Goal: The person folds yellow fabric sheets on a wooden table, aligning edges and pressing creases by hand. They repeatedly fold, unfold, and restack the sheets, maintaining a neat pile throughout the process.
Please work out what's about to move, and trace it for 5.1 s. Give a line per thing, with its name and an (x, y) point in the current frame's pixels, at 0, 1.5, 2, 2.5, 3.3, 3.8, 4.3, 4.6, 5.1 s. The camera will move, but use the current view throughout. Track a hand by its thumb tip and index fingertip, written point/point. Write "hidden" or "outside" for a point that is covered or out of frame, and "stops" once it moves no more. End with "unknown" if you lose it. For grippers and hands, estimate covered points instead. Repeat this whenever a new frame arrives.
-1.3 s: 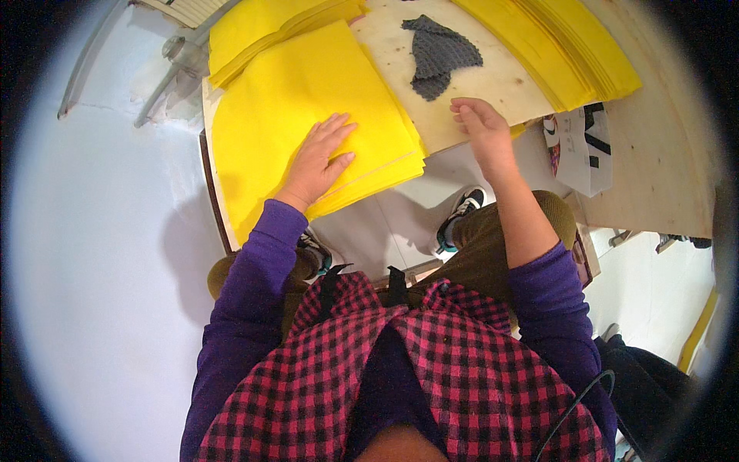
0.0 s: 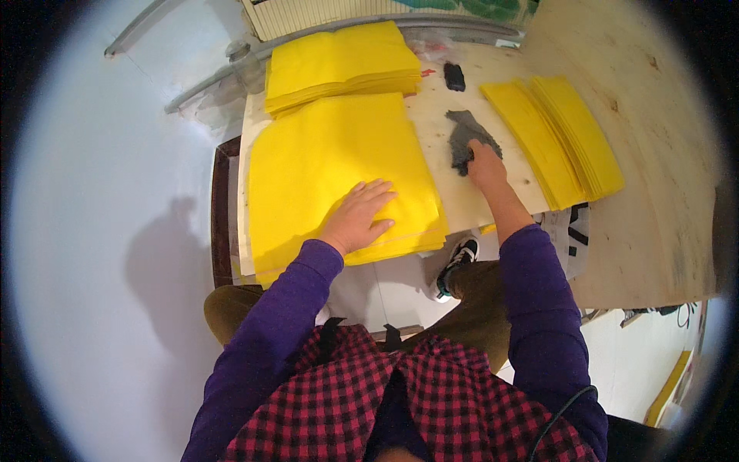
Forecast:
dark gray knitted cloth: (470, 139) (454, 118) stops
right hand: (469, 164)/(474, 145) (491, 196)/(483, 206) (450, 209)/(449, 207) (447, 209)/(447, 208) (427, 227)/(423, 241) (420, 238)/(418, 250) (447, 233)/(452, 234) (445, 222)/(450, 207) (473, 153)/(476, 155)

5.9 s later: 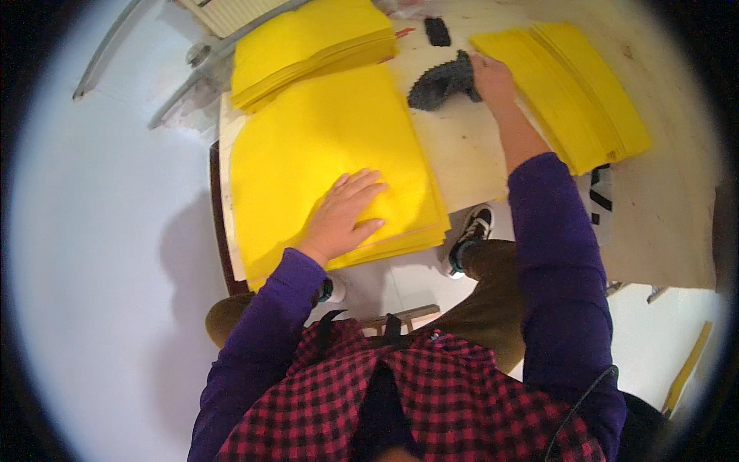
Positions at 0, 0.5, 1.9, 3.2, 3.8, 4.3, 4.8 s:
dark gray knitted cloth: (448, 80) (459, 96) stops
left hand: (381, 221)/(383, 185) (378, 220)/(381, 185) (381, 219)/(383, 184) (384, 228)/(381, 182) (374, 208)/(380, 179) (375, 205)/(377, 174) (367, 195)/(374, 175)
right hand: (469, 55)/(477, 66) (490, 85)/(491, 91) (442, 175)/(443, 172) (423, 196)/(424, 185) (428, 184)/(426, 173) (415, 164)/(421, 158) (431, 169)/(436, 162)

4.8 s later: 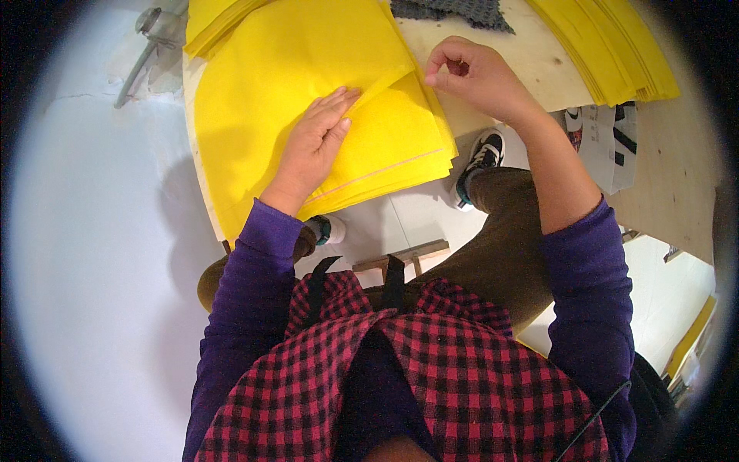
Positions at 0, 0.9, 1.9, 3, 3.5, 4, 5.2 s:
left hand: (349, 122)/(356, 97) (359, 130)/(362, 99) (351, 121)/(357, 96) (346, 122)/(351, 95) (362, 141)/(356, 98) (350, 130)/(356, 99) (352, 126)/(357, 97)
right hand: (429, 84)/(434, 77) (410, 87)/(418, 81) (415, 97)/(416, 89) (417, 105)/(418, 98) (407, 92)/(413, 81) (416, 84)/(421, 75) (407, 90)/(410, 83)

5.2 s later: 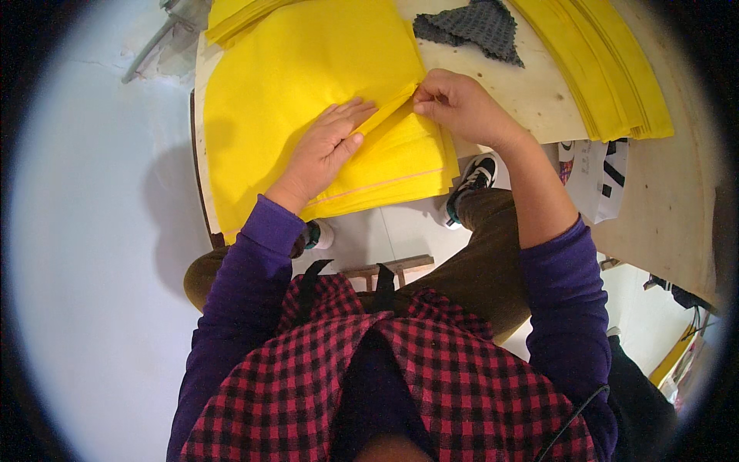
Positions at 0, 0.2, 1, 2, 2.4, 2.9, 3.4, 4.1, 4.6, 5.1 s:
dark gray knitted cloth: (476, 27) (476, 27) (476, 27) (476, 27) (476, 27) (476, 27) (469, 24) (487, 53) stops
left hand: (364, 136)/(371, 109) (364, 137)/(372, 110) (360, 136)/(368, 113) (362, 134)/(370, 109) (364, 136)/(371, 108) (359, 135)/(363, 118) (359, 133)/(362, 116) (357, 133)/(359, 122) (360, 133)/(364, 116) (373, 157)/(374, 110)
right hand: (419, 108)/(423, 102) (418, 105)/(422, 100) (414, 104)/(414, 103) (425, 124)/(411, 108) (413, 114)/(416, 109) (451, 50)/(450, 46) (480, 38)/(489, 41) (442, 142)/(434, 125) (424, 123)/(425, 114) (417, 111)/(426, 105)

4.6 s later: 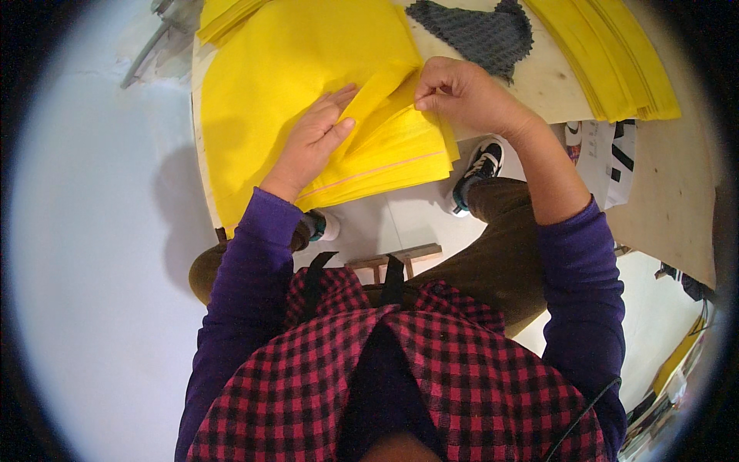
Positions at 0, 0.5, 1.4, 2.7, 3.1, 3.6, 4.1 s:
left hand: (354, 120)/(359, 104) (368, 144)/(368, 97) (369, 149)/(370, 97) (357, 131)/(362, 109) (357, 129)/(361, 108) (362, 136)/(367, 99) unknown
right hand: (420, 107)/(421, 98) (411, 95)/(421, 89) (410, 91)/(419, 85) (443, 110)/(440, 99) (432, 122)/(430, 114) (421, 104)/(425, 92) (418, 98)/(427, 87)

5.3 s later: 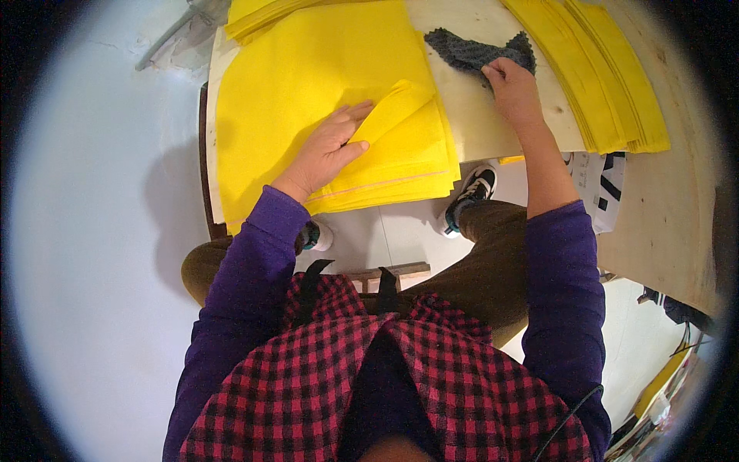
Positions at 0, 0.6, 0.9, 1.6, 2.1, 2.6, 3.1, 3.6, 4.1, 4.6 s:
bunch of yellow fabric sheets: (327, 92) (325, 95) (325, 94) (323, 95) (314, 103) (301, 107) (310, 96) (299, 105) (296, 108) (302, 107)
left hand: (366, 146)/(374, 114) (366, 144)/(375, 114) (371, 148)/(381, 116) (368, 151)/(382, 115) (316, 180)/(321, 136) (302, 198)/(290, 147) (323, 164)/(340, 128) (234, 195)/(212, 156) (241, 183)/(220, 154) (251, 191)/(241, 165)
right hand: (484, 70)/(489, 68) (439, 148)/(438, 138) (436, 132)/(437, 124) (419, 124)/(409, 73) (422, 129)/(415, 113) (422, 116)/(417, 109) (427, 107)/(419, 101) (431, 116)/(426, 108) (439, 120)/(432, 102) (438, 120)/(430, 88)

